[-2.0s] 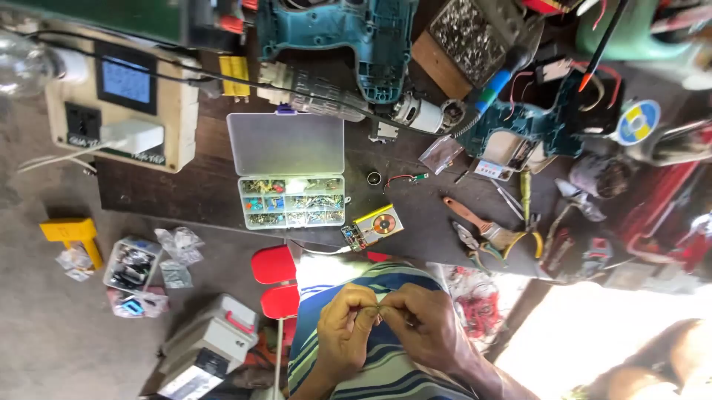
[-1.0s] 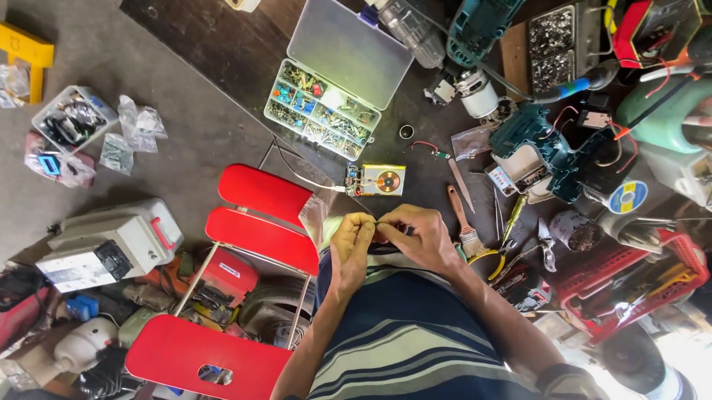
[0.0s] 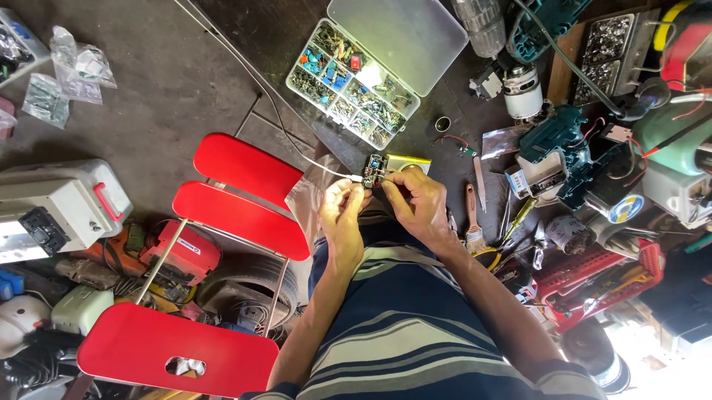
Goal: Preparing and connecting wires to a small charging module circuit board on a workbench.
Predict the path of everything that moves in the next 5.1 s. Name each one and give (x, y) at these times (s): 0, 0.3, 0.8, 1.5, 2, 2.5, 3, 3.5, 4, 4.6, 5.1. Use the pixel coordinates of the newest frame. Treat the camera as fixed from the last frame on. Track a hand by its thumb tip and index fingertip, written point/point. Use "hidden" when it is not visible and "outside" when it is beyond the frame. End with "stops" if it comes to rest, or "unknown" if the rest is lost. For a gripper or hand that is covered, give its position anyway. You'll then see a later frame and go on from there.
white USB cable: (267, 96) (267, 96) (260, 99) (271, 98) (266, 108) (269, 107) (265, 114) (263, 116) (261, 116) (243, 91) (231, 74)
left hand: (359, 186)/(352, 182) (369, 186)/(359, 182) (371, 188)/(359, 181) (373, 183)/(363, 179) (373, 179)/(364, 178) (373, 179)/(363, 178) (372, 180)/(362, 178) (373, 179)/(364, 178) (373, 180)/(362, 177) (374, 180)/(371, 181) (373, 189)/(368, 182)

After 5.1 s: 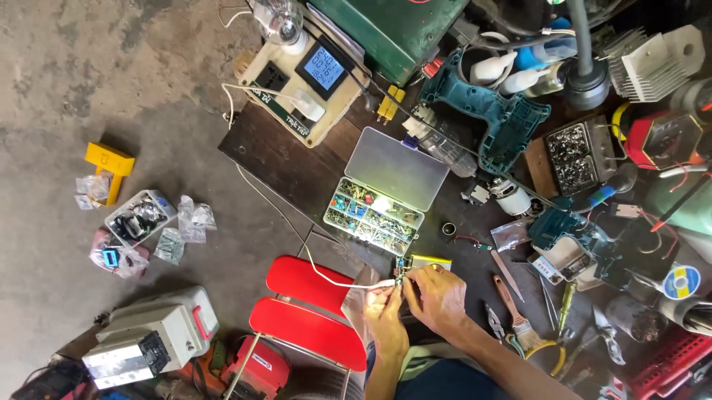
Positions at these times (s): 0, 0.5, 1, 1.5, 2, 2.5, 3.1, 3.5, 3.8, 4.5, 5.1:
white USB cable: (286, 220) (286, 215) (294, 210) (303, 225) stops
left hand: (400, 289)/(394, 284) (400, 290)/(396, 284) (390, 288)/(392, 284) (383, 285)/(386, 280) (380, 286)/(384, 279) (380, 285)/(385, 279) (406, 310)/(409, 302) (411, 314)/(417, 310) (412, 315)/(417, 320) (413, 319)/(416, 325) (410, 321)/(410, 328)
right hand: (406, 278)/(411, 282) (407, 278)/(412, 282) (429, 275)/(430, 279) (444, 276)/(442, 278) (445, 276)/(443, 276) (446, 276)/(444, 275) (420, 312)/(421, 317) (418, 314)/(420, 319) (418, 315)/(420, 321) (421, 317)/(426, 323) (422, 319)/(425, 327)

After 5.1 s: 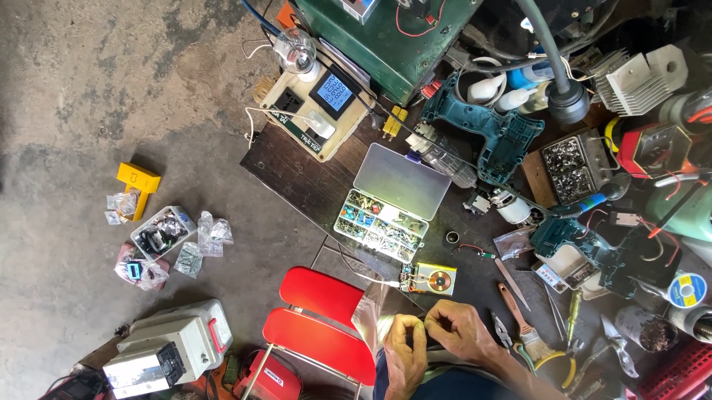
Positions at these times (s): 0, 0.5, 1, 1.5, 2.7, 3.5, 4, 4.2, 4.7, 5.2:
white USB cable: (315, 226) (315, 226) (315, 226) (315, 226) (311, 227) (305, 226) (302, 227) stops
short thin wire: (424, 322) (425, 321) hidden hidden (404, 282) stops
left hand: (416, 325)/(417, 331) (419, 323)/(422, 328) (417, 317)/(420, 325) (385, 298)/(385, 296) (384, 281)/(384, 281) stops
right hand: (428, 323)/(432, 331) (428, 322)/(433, 329) (429, 321)/(432, 324) (425, 300)/(428, 303) (408, 282)/(410, 286) stops

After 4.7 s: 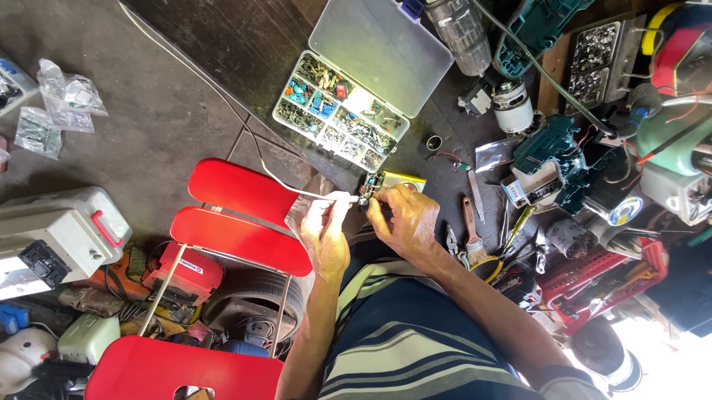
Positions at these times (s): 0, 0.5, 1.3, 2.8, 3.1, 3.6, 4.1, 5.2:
white USB cable: (244, 122) (241, 122) (224, 115) (225, 112) (226, 111) (226, 112) (227, 112) (236, 116)
left hand: (342, 197)/(341, 193) (342, 197)/(339, 194) (344, 208)/(349, 204) (344, 206)/(349, 206) (344, 206)/(350, 203) (343, 204)/(352, 204) (343, 205)/(352, 203) (352, 199)/(347, 202)

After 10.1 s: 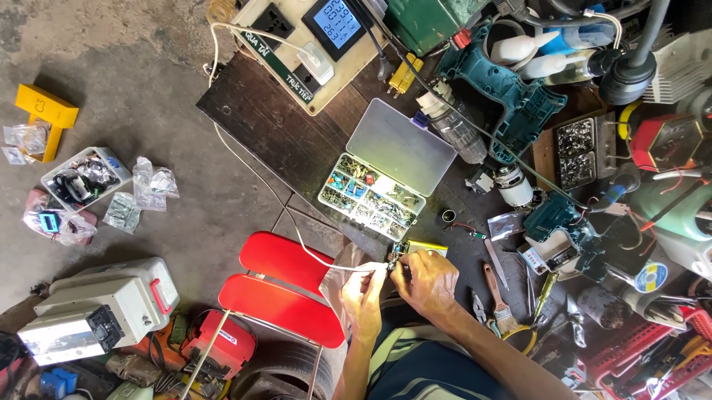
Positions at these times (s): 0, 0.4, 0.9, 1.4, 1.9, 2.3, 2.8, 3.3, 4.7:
right hand: (400, 261)/(404, 266) (399, 261)/(404, 265) (399, 261)/(404, 265) (399, 261)/(404, 265) (399, 261)/(404, 265) (399, 260)/(404, 264) (401, 260)/(405, 266) (400, 260)/(405, 266) (415, 264)/(418, 271)

